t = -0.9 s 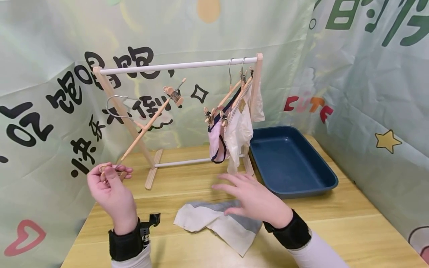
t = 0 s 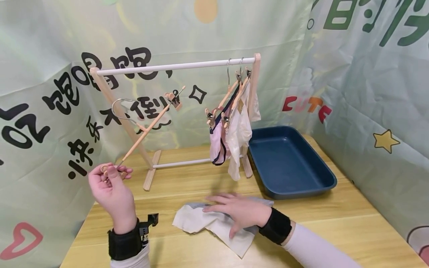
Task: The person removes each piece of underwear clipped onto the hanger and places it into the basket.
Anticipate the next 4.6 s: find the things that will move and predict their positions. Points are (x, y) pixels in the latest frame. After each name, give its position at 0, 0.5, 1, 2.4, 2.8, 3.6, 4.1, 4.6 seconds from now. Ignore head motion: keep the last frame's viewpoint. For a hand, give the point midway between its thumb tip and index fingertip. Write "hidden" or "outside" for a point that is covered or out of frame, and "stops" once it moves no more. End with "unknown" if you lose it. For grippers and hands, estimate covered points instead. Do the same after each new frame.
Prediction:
grey and white underwear: (220, 223) (218, 224) (215, 224) (215, 219) (217, 206) (225, 187) (243, 170) (265, 157)
right hand: (220, 227) (219, 232) (218, 233) (221, 211) (231, 199) (247, 184) (267, 167) (289, 153)

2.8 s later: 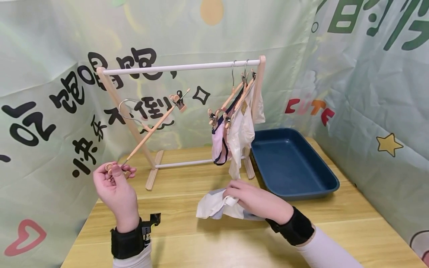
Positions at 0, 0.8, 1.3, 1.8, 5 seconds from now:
grey and white underwear: (224, 205) (232, 186) (250, 171) (270, 158) (283, 179)
right hand: (233, 200) (250, 185) (270, 169) (293, 155) (294, 178)

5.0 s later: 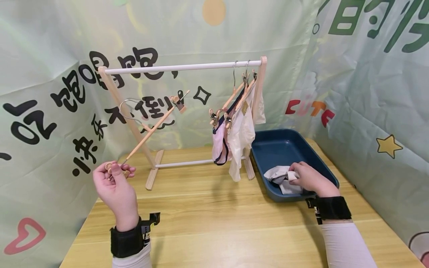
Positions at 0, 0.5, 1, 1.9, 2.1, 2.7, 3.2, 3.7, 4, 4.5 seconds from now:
empty wooden clip hanger: (150, 133) (150, 134) (150, 134) (147, 130) (144, 123) (139, 109) (133, 98) (130, 92) (126, 91) (130, 95)
left hand: (116, 162) (116, 162) (116, 162) (115, 158) (112, 150) (108, 134) (101, 121) (95, 112) (91, 109) (98, 109)
right hand: (294, 179) (293, 184) (288, 175) (284, 168) stops

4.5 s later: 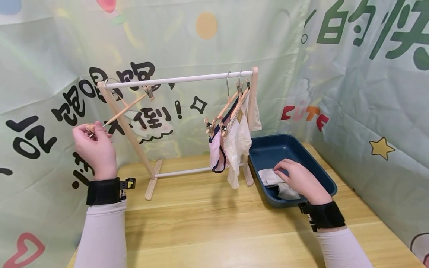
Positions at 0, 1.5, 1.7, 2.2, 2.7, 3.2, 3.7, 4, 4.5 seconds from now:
left hand: (98, 123) (104, 129) (103, 128) (97, 126) (108, 125) (147, 122) (186, 125) (198, 125) (211, 126)
right hand: (279, 174) (278, 174) (277, 174) (273, 174) stops

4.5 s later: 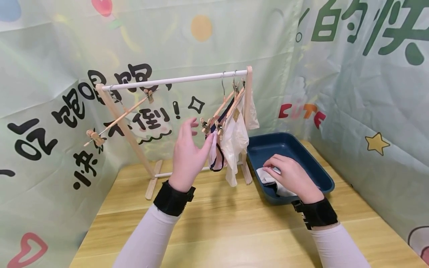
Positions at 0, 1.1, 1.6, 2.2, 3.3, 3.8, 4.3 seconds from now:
pink navy-trimmed underwear with its clip hanger: (216, 145) (215, 143) (214, 141) (214, 140) (209, 130) (206, 133) (204, 139)
left hand: (207, 125) (212, 120) (211, 119) (208, 117) (191, 115) (183, 123) (177, 134)

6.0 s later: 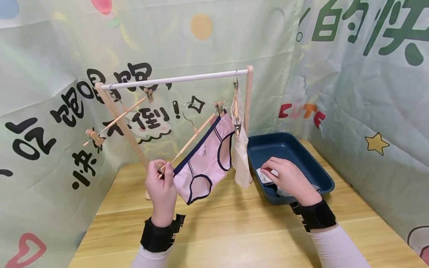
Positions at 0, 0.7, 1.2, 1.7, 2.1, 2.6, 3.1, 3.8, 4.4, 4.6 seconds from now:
pink navy-trimmed underwear with its clip hanger: (204, 158) (204, 162) (198, 164) (197, 168) (195, 168) (197, 169) (201, 172) (208, 176) stops
left hand: (171, 165) (174, 170) (163, 168) (156, 168) (152, 170) (150, 172) (151, 176) (158, 179) (152, 181) (152, 180)

